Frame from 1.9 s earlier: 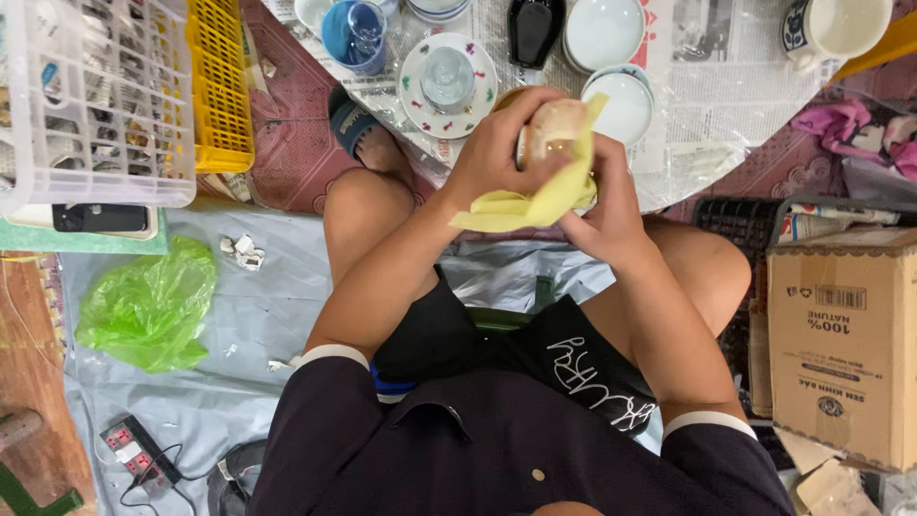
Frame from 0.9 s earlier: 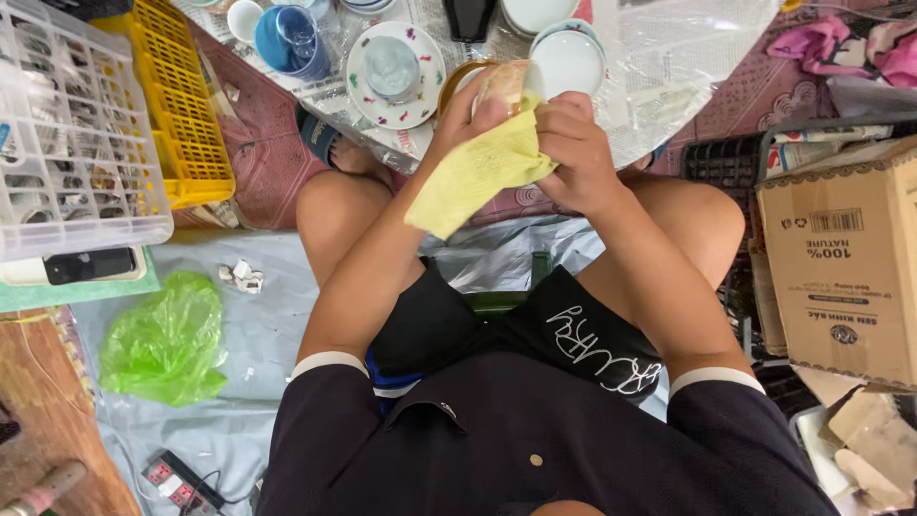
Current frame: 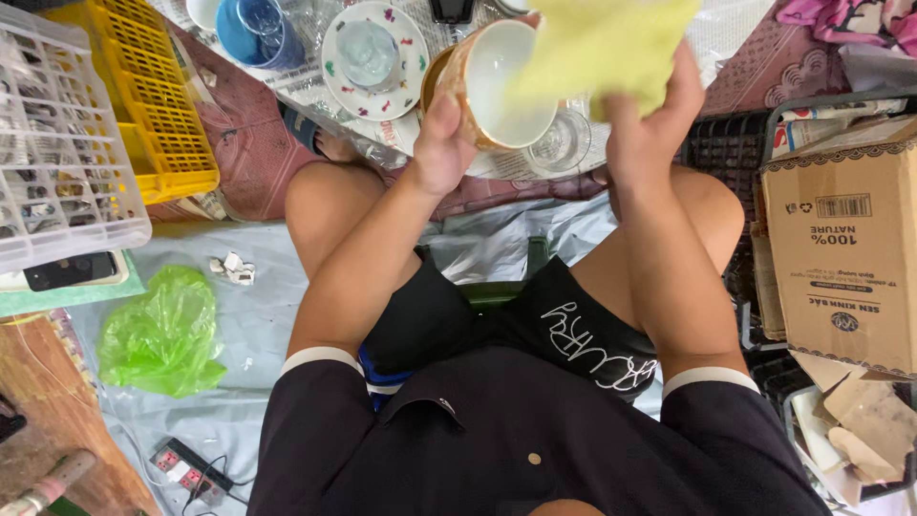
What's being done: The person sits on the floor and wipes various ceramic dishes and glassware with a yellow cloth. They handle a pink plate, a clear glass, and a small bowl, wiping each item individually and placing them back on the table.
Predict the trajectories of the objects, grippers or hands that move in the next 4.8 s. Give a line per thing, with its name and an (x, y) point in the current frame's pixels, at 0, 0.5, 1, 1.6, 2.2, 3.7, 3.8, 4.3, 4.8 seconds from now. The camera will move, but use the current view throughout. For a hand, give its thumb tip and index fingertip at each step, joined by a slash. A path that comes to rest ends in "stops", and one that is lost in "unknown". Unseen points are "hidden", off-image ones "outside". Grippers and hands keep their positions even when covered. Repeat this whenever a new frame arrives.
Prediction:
yellow cloth: (602, 50) (537, 81) (530, 50) (606, 69) (510, 151) (515, 120) (526, 117) (515, 111) (533, 112)
small orange bowl with white interior: (499, 86) (486, 113) (468, 86) (460, 99) (512, 90) (505, 123) (509, 112) (504, 118) (511, 109)
left hand: (450, 103)/(497, 41) (426, 101)/(480, 70) (402, 84)/(457, 38) (389, 85)/(455, 49) (526, 128)/(545, 71) (478, 80)/(527, 90) (469, 88)/(530, 92) (476, 96)/(518, 84) (502, 143)/(510, 48)
right hand: (614, 67)/(625, 41) (547, 121)/(560, 66) (590, 98)/(601, 61) (701, 53)/(701, 17) (573, 153)/(599, 103) (516, 165)/(520, 140) (520, 159)/(525, 133) (520, 161)/(521, 129) (525, 152)/(527, 118)

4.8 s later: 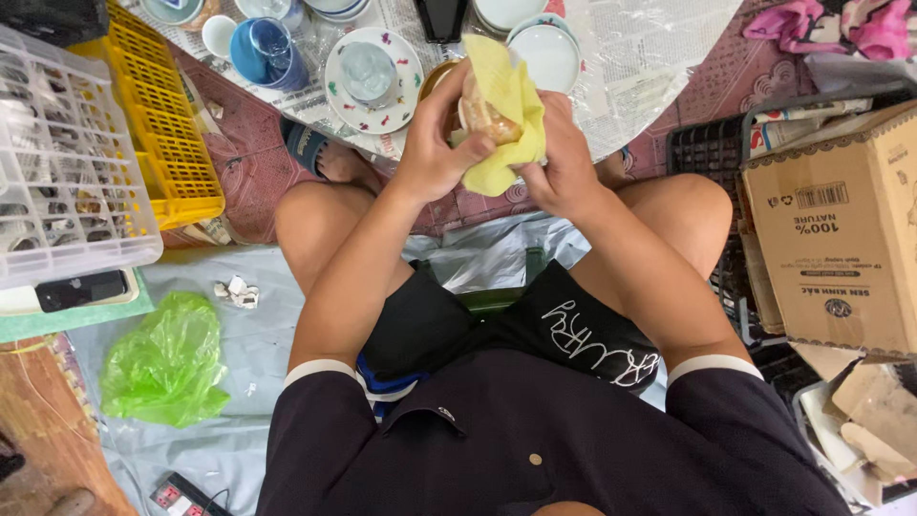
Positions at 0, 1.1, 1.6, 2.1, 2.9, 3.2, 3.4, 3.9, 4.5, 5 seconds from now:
yellow cloth: (512, 115) (518, 148) (527, 153) (523, 141) (481, 113) (488, 136) (514, 135) (554, 162) (498, 130) (538, 124)
small orange bowl with white interior: (490, 112) (504, 114) (514, 117) (513, 104) (500, 86) (494, 97) (503, 116) (530, 125) (506, 96) (514, 112)
left hand: (482, 144)/(486, 56) (470, 100)/(486, 104) (502, 146)/(497, 105) (504, 148)/(484, 80) (427, 101)/(464, 71) (449, 126)/(465, 93) (484, 139)/(493, 81) (519, 180)/(501, 80) (467, 116)/(500, 82) (513, 169)/(493, 55)
right hand: (506, 153)/(506, 120) (519, 146)/(518, 123) (528, 150)/(529, 122) (532, 132)/(529, 110) (510, 150)/(511, 137) (511, 159)/(505, 146) (523, 162)/(515, 146) (534, 173)/(534, 133) (510, 166)/(502, 149) (529, 159)/(523, 127)

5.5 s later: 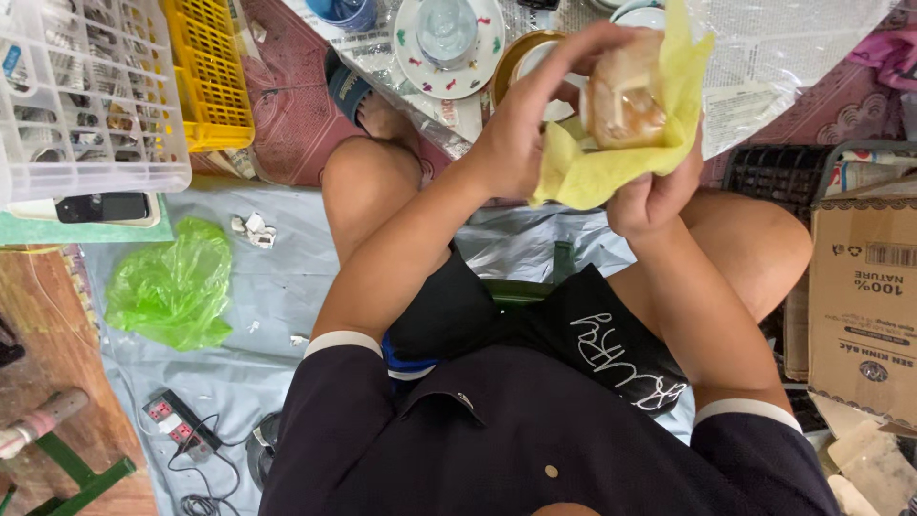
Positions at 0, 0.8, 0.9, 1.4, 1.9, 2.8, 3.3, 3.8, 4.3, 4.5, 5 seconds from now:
yellow cloth: (645, 151) (559, 75) (568, 83) (684, 65) (710, 54) (542, 112) (630, 90) (607, 182) (832, 146) outside outside
small orange bowl with white interior: (628, 95) (528, 106) (527, 102) (528, 106) (564, 100) (555, 48) (592, 98) (631, 126) (634, 104) (685, 159) (812, 158)
left hand: (606, 161)/(606, 45) (494, 76)/(542, 61) (488, 71)/(545, 58) (447, 77)/(547, 50) (502, 71)/(558, 67) (516, 80)/(563, 67) (558, 126)/(600, 64) (619, 185)/(638, 64) (606, 149)/(641, 35) (666, 215)/(710, 83) (778, 178)/(892, 121)
right hand: (630, 153)/(644, 107) (626, 117)/(649, 87) (630, 113)/(662, 84) (785, 64)/(793, 69) (760, 91)/(772, 94) (590, 143)/(603, 93) (599, 127)/(629, 116) (617, 162)/(633, 152) (857, 111)/(873, 122) outside outside

